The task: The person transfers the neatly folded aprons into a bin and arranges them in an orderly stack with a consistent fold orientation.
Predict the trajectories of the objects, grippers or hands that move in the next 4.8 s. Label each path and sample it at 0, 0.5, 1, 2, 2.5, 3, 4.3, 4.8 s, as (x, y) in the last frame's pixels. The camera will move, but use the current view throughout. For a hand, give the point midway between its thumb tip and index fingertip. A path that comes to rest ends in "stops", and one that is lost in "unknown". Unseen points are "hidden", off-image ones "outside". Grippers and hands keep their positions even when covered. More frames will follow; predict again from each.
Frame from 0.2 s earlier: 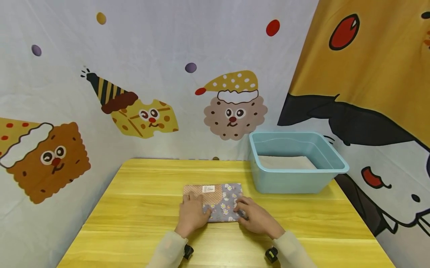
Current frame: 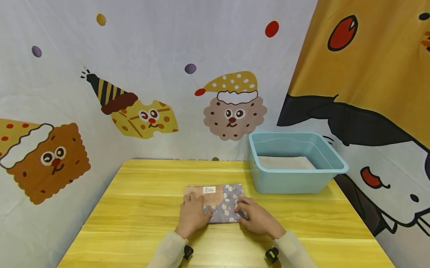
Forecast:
folded purple floral apron: (214, 203) (214, 204) (215, 204) (215, 204) (216, 204) (216, 202) (222, 185) (233, 177)
left hand: (208, 206) (197, 199) (190, 196) (187, 202) (190, 201) (189, 196) (192, 178) (201, 170)
right hand: (238, 217) (238, 204) (245, 192) (244, 200) (244, 200) (245, 197) (255, 179) (266, 173)

